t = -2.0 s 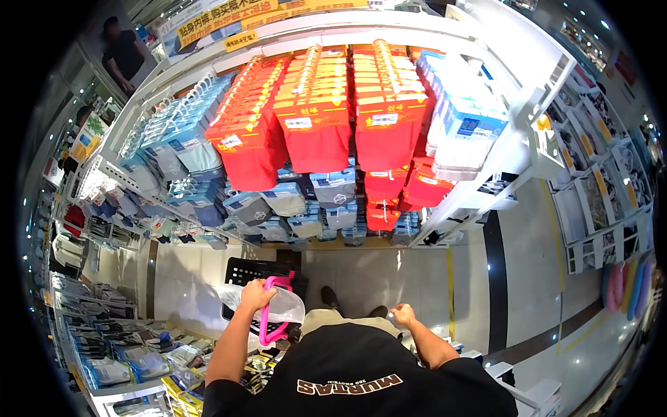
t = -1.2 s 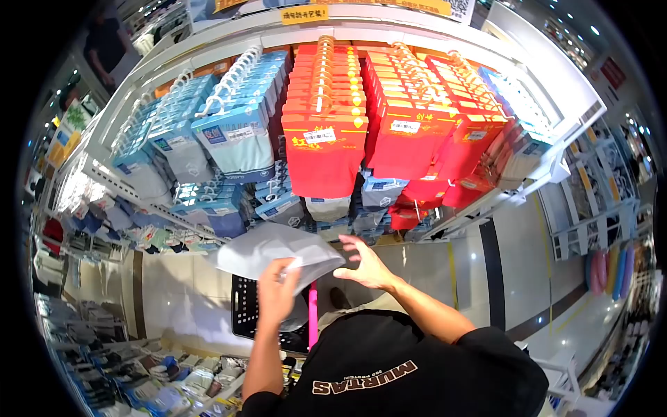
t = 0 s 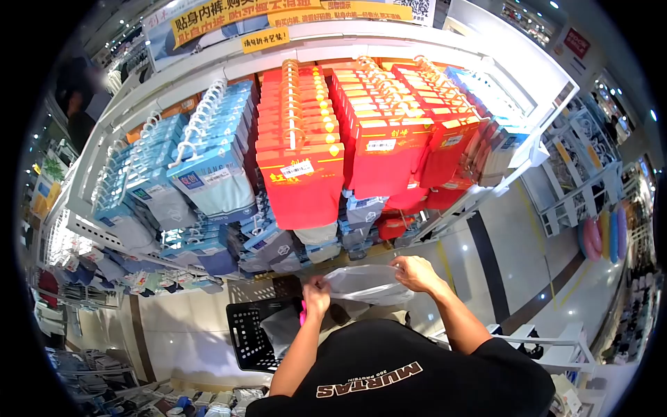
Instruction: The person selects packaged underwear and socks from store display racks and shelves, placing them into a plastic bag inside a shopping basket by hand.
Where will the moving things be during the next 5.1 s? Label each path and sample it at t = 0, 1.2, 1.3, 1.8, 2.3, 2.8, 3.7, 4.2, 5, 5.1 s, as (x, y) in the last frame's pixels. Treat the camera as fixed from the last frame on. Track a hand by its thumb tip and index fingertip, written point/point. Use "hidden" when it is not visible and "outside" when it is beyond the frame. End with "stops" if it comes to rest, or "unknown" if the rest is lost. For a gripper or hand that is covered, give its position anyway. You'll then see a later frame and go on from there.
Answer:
translucent plastic bag: (367, 285) (365, 289) (369, 291) (363, 295) (364, 296) (363, 296) (346, 286) (355, 291) (344, 299) (350, 304)
bunch of red underwear packs: (386, 156) (386, 156) (387, 157) (384, 158) (382, 158) (392, 168) (387, 266) (376, 266) hidden hidden
left hand: (326, 281)/(322, 277) (333, 279)/(336, 284) (334, 280)/(336, 284) (329, 286)/(332, 288) (331, 290)/(333, 290) (331, 288)/(332, 293) (337, 266)/(342, 271) (338, 265)/(343, 269) (389, 284)/(389, 286) (401, 290)/(401, 293)
right hand: (399, 274)/(394, 264) (406, 156)/(420, 134) (396, 146)/(405, 127) (390, 149)/(411, 125) (388, 153)/(407, 128) (404, 163)/(410, 135) (398, 272)/(395, 245) (376, 279)/(380, 255) (359, 295)/(358, 291) (360, 297)/(361, 295)

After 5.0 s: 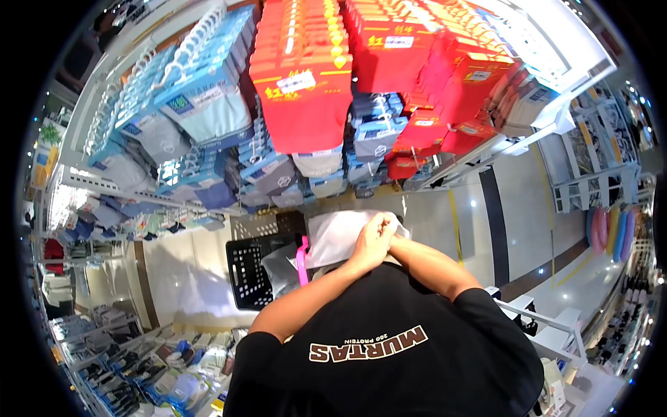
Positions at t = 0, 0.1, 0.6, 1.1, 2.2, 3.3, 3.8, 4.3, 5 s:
translucent plastic bag: (344, 236) (349, 241) (368, 237) (382, 240) (376, 239) (378, 240) (371, 225) (361, 237) (363, 228)
bunch of red underwear packs: hidden hidden hidden (367, 240) (360, 243) (361, 243) (354, 231) hidden hidden
bunch of red underwear packs: (393, 54) (393, 54) (393, 54) (393, 54) (389, 56) (397, 64) (440, 150) (380, 206) (363, 219)
left hand: (394, 224)/(394, 226) (406, 232)/(406, 235) (391, 249)/(390, 248) (363, 224)/(363, 233) (353, 224)/(355, 231) (353, 223)/(356, 230) (346, 216)/(349, 217) (338, 196)/(346, 198) (347, 206)/(352, 206)
right hand: (361, 233)/(361, 230) (363, 237)/(363, 234) (371, 248)/(377, 244) (395, 224)/(394, 216) (385, 46)/(418, 30) (400, 58)/(410, 34) (465, 160)/(464, 100) (388, 217)/(381, 201) (363, 226)/(362, 202)

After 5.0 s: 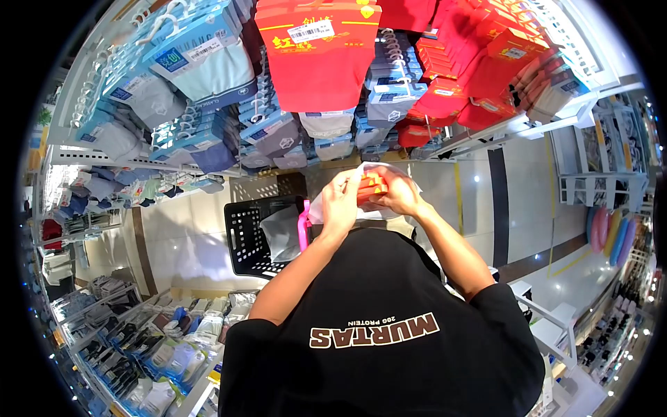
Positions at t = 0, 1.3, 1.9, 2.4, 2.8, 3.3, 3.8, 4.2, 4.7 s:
translucent plastic bag: (373, 198) (384, 231) (388, 235) (397, 239) (395, 235) (392, 227) (393, 220) (381, 198) (375, 210)
bunch of red underwear packs: (372, 188) (372, 212) (370, 214) (372, 214) (371, 212) (368, 208) (370, 202) (374, 192) hidden
bunch of red underwear packs: (406, 13) (406, 13) outside outside outside (467, 46) (485, 142) (451, 151) (408, 171)
left hand: (357, 174)/(362, 174) (356, 194)/(361, 195) (350, 200)/(356, 199) (352, 197)/(359, 197) (350, 195)/(357, 195) (346, 187)/(351, 189) (350, 181)/(356, 181) (355, 166)/(361, 166) (357, 155)/(364, 153)
right hand: (372, 196)/(372, 170) (421, 21)/(459, 3) outside outside outside (468, 48)/(469, 11) (490, 163)/(487, 115) (460, 166)/(462, 127) (418, 183)/(420, 152)

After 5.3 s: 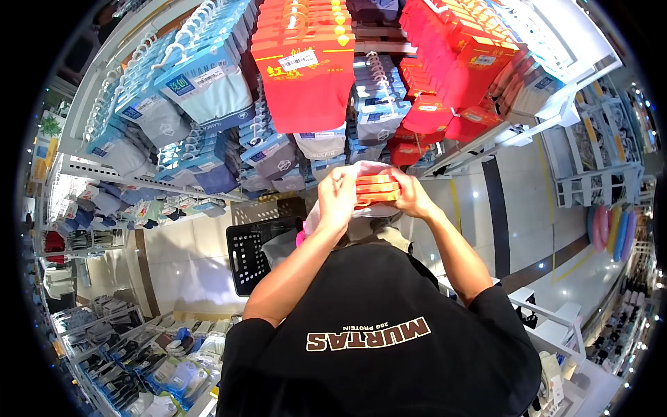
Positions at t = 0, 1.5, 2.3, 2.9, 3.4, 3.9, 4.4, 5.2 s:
black shopping basket with pink handle: (264, 254) (264, 254) (264, 254) (264, 254) (255, 258) (270, 260) (291, 260) (291, 267)
translucent plastic bag: (365, 198) (312, 204) (275, 254) (294, 249) (281, 251) stops
bunch of red underwear packs: (376, 190) (308, 204) (276, 254) (307, 255) (289, 248) stops
left hand: (351, 169)/(358, 173) (219, 193)/(228, 190) (228, 255)/(231, 256) (278, 252)/(278, 251) (315, 240)/(320, 244) (307, 252)/(312, 255) (309, 294)/(315, 295) (314, 294)/(310, 294)
right hand: (383, 199)/(383, 179) (358, 218)/(359, 208) (338, 233)/(339, 226) (351, 247)/(351, 237) (311, 266)/(298, 250) (307, 283)/(309, 273) (315, 271)/(320, 265) (300, 274)/(306, 268)

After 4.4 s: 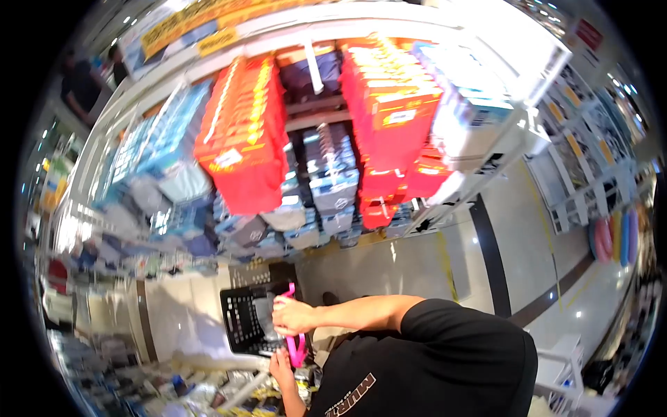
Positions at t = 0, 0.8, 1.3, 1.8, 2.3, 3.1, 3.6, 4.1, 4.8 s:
black shopping basket with pink handle: (258, 320) (258, 323) (237, 330) (207, 340) (206, 330) (201, 331) (190, 338) (175, 341) (178, 335)
translucent plastic bag: (264, 315) (264, 315) (264, 315) (264, 315) (265, 320) (253, 318) (221, 330) (199, 348) (213, 369)
left hand: (279, 351)/(286, 352) (284, 351)/(280, 351) (270, 352)/(263, 352) (241, 342)/(247, 342) (253, 333)/(254, 335) (231, 330)/(230, 329) (188, 340)/(186, 339) (163, 366)/(159, 367) (176, 356)/(172, 352)
right hand: (279, 330)/(284, 325) (266, 332)/(273, 328) (250, 333)/(257, 329) (236, 327)/(237, 326) (242, 326)/(247, 324) (238, 327)/(241, 323) (215, 325)/(216, 324) (174, 331)/(178, 328) (180, 345)/(184, 333)

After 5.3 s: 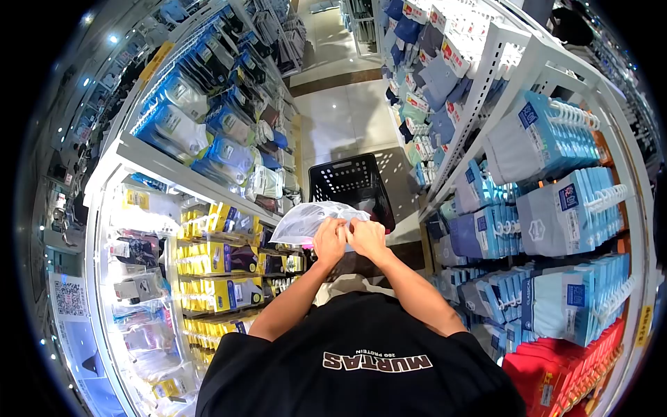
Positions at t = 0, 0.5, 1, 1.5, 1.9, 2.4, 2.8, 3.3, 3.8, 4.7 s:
black shopping basket with pink handle: (351, 193) (375, 231) (372, 275) (383, 333) (397, 362) (417, 391) (427, 416) outside outside outside
translucent plastic bag: (316, 221) (332, 247) (368, 289) (382, 340) (381, 363) (392, 399) outside outside outside outside
left hand: (339, 227)/(343, 223) (364, 264)/(371, 248) (381, 313)/(377, 309) (395, 347)/(388, 348) (409, 379)/(402, 375) (397, 409)/(397, 402) outside outside outside outside
right hand: (347, 228)/(356, 228) (372, 253)/(379, 247) (401, 320)/(409, 316) (364, 406)/(362, 405) outside outside outside outside outside outside

